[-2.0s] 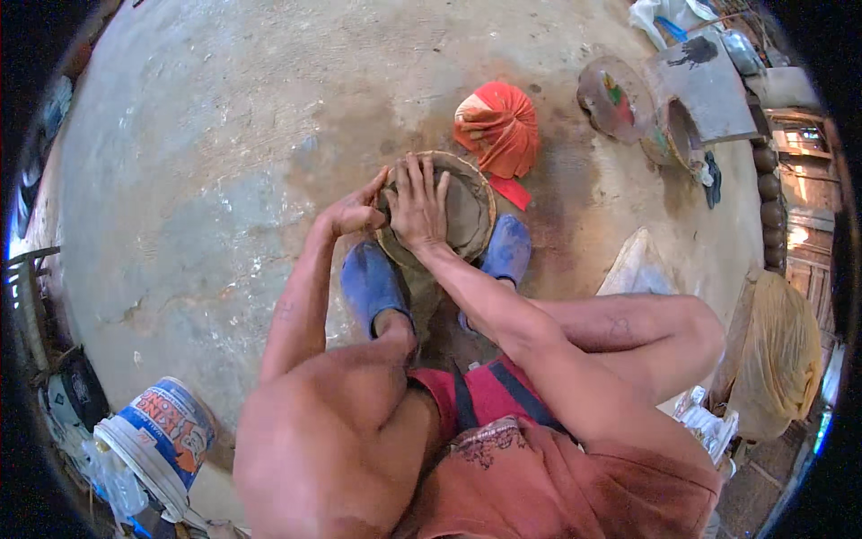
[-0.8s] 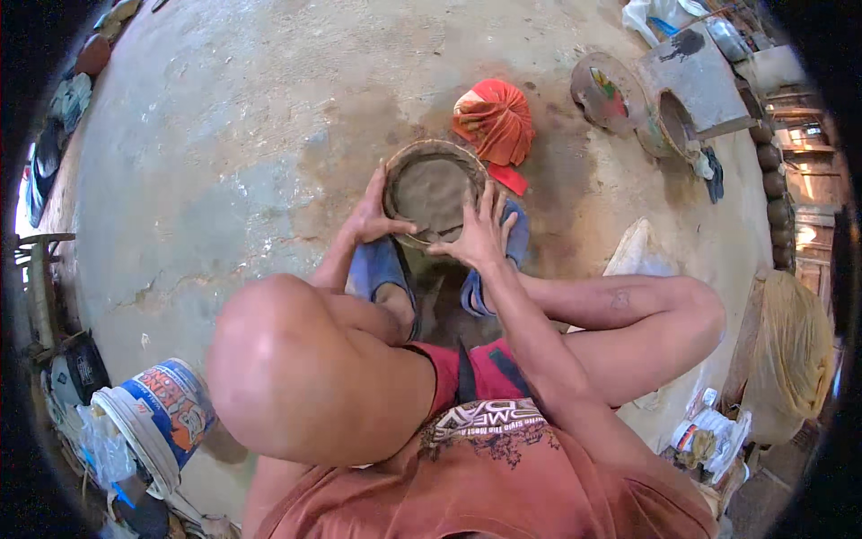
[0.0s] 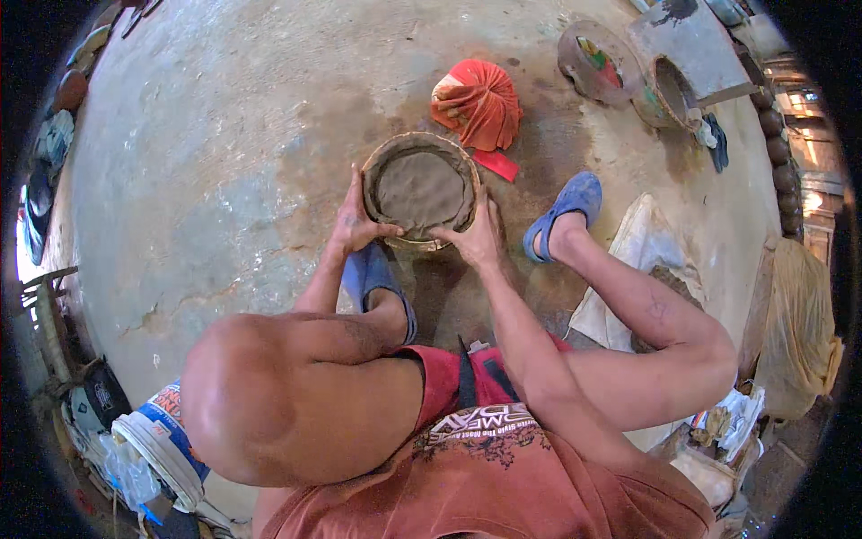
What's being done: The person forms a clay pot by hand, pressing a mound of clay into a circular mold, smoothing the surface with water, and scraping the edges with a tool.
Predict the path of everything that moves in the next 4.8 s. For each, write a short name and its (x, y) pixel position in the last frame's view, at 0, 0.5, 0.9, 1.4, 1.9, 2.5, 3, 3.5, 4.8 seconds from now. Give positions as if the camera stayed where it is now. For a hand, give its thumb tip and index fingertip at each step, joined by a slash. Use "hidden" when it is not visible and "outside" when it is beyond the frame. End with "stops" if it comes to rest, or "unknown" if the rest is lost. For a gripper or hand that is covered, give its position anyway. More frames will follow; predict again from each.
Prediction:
round bamboo mold filled with clay: (420, 190) (414, 190) (421, 189) (415, 192) (412, 190) (402, 196) (422, 190) stops
right hand: (433, 231)/(485, 180) (441, 224)/(476, 189) (448, 215)/(478, 193) (451, 208)/(478, 190) (451, 192)/(473, 188) (463, 174)/(474, 187) (457, 157)/(476, 173) (445, 157)/(468, 161) (412, 131)/(447, 143)

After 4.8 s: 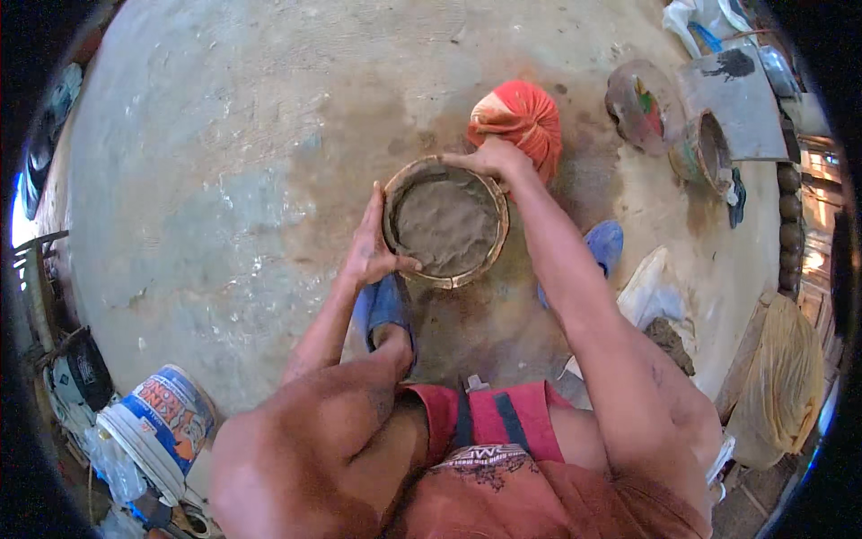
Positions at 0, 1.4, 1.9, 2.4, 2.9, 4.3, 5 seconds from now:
left hand: (419, 265)/(372, 184) (431, 251)/(405, 188) (431, 248)/(389, 185) (445, 262)/(405, 204) (418, 250)/(367, 188) (366, 145)/(387, 134) (432, 155)/(438, 156)
right hand: (444, 152)/(476, 166) (426, 176)/(456, 153) (415, 186)/(454, 156) (418, 184)/(449, 158) (440, 175)/(460, 158) (353, 305)/(342, 265) (495, 182)/(487, 180)

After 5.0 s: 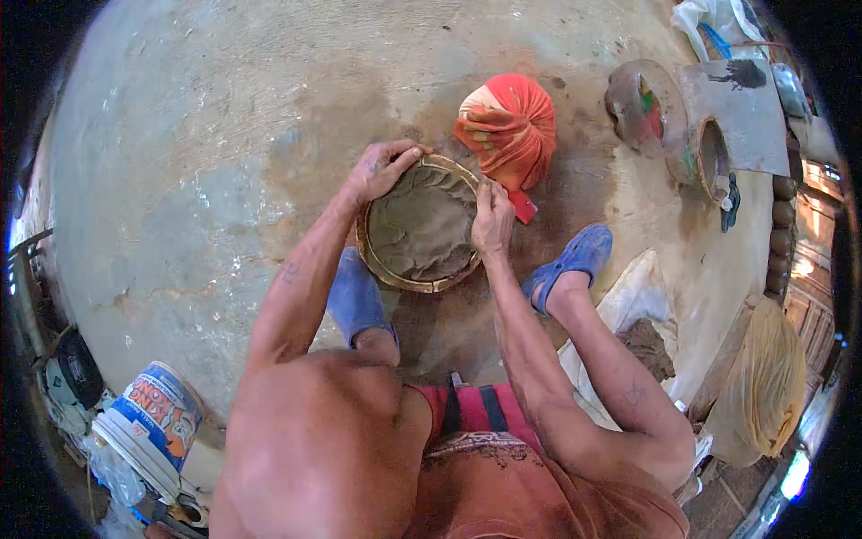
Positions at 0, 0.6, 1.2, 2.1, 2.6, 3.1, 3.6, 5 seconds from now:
left hand: (417, 151)/(424, 150) (415, 139)/(437, 154) (405, 131)/(432, 153) (391, 134)/(413, 148) (394, 135)/(405, 119) (377, 132)/(396, 115) (396, 145)/(408, 135) (440, 150)/(437, 126)
right hand: (483, 181)/(474, 176) (356, 301)/(355, 289) (356, 268)/(341, 237) (386, 195)/(400, 140) (394, 162)/(418, 103) (385, 142)/(418, 89) (365, 145)/(405, 85) (506, 187)/(511, 173)

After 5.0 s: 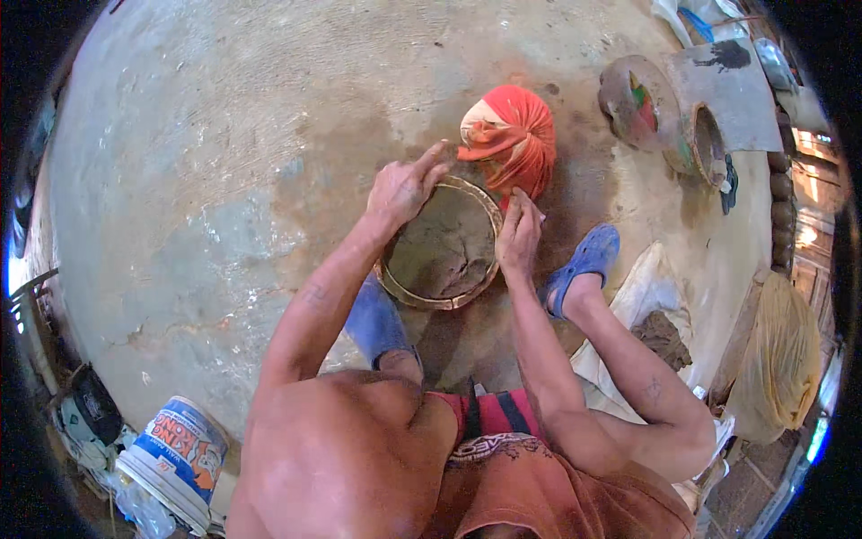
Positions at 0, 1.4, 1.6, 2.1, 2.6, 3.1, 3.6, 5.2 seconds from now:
left hand: (443, 169)/(438, 144) (433, 175)/(435, 161) (385, 204)/(379, 175) (428, 284)/(399, 240) (431, 292)/(367, 225) (419, 301)/(364, 224) (439, 297)/(384, 236) (434, 299)/(381, 226)
right hand: (511, 199)/(515, 184) (449, 185)/(478, 164) (464, 166)/(486, 143) (382, 225)/(374, 174) (393, 161)/(391, 121) (350, 196)/(354, 145) (487, 187)/(513, 160) (452, 214)/(479, 179)

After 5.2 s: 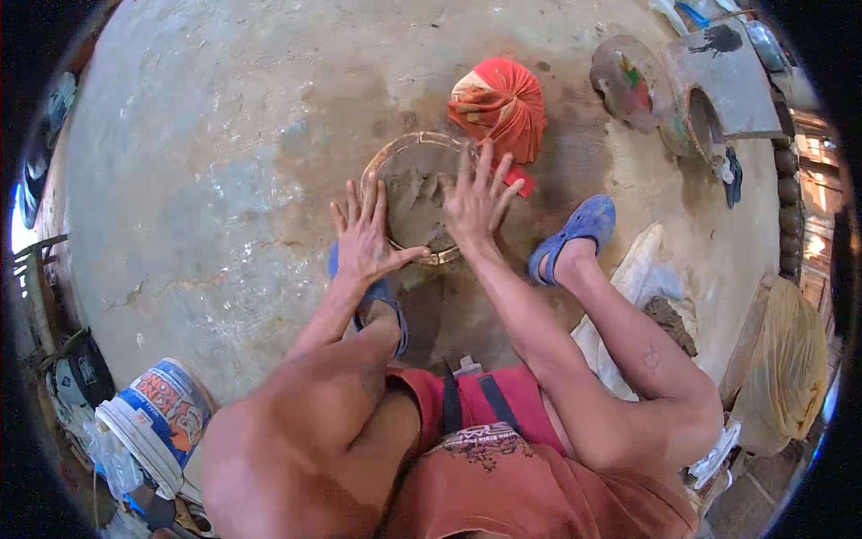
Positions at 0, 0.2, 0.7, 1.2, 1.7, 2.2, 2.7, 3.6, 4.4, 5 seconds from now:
flat red plastic scraper: (519, 182) (519, 182) (519, 182) (509, 176) (593, 162) (711, 210) (623, 178) (634, 108) (472, 67) (440, 137)
left hand: (426, 260)/(378, 185) (428, 256)/(379, 184) (430, 237)/(390, 168) (431, 226)/(401, 155) (351, 223)/(312, 175) (374, 233)/(348, 171) (390, 144)/(393, 127) (405, 142)/(413, 150) (409, 253)/(360, 199) (418, 262)/(367, 205)
right hand: (447, 180)/(472, 146) (440, 178)/(463, 143) (443, 178)/(466, 146) (505, 195)/(509, 178) (606, 175)/(609, 168) (720, 227)/(722, 222) (632, 188)/(632, 182) (635, 102)/(641, 106) (493, 78)/(479, 65) (447, 147)/(448, 138)

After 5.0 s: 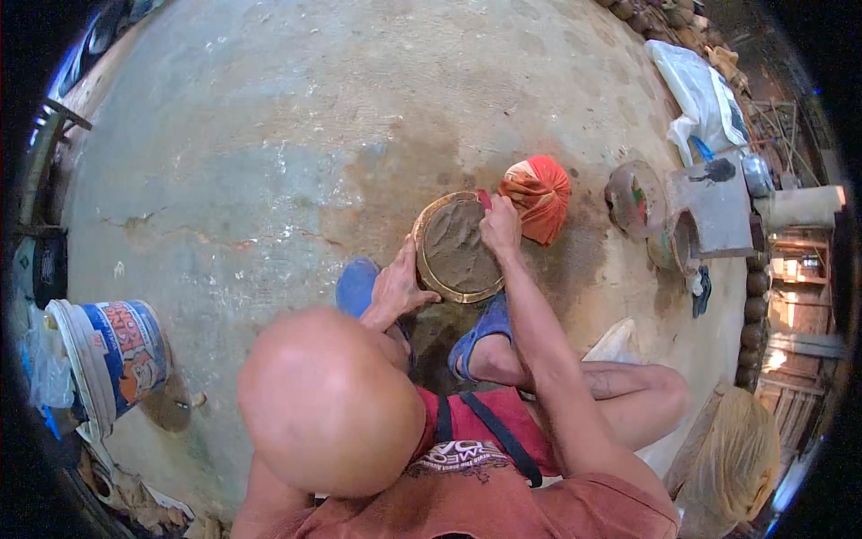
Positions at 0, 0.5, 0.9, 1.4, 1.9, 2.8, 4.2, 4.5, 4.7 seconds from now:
flat red plastic scraper: (485, 201) (449, 208) (429, 237) (438, 286) (473, 218) (479, 224) (495, 236) (471, 205) (461, 223)
left hand: (435, 298)/(408, 235) (434, 297)/(405, 233) (434, 295)/(406, 232) (427, 294)/(405, 231) (429, 257)/(406, 211) (447, 316)/(444, 312) (438, 305)/(444, 304) (432, 317)/(432, 316) (446, 306)/(447, 303)
right hand: (486, 211)/(488, 204) (460, 222)/(452, 208) (447, 247)/(436, 235) (461, 282)/(447, 275) (480, 232)/(470, 219) (495, 228)/(480, 218) (492, 253)/(489, 248) (491, 218)/(480, 208) (482, 233)/(472, 220)

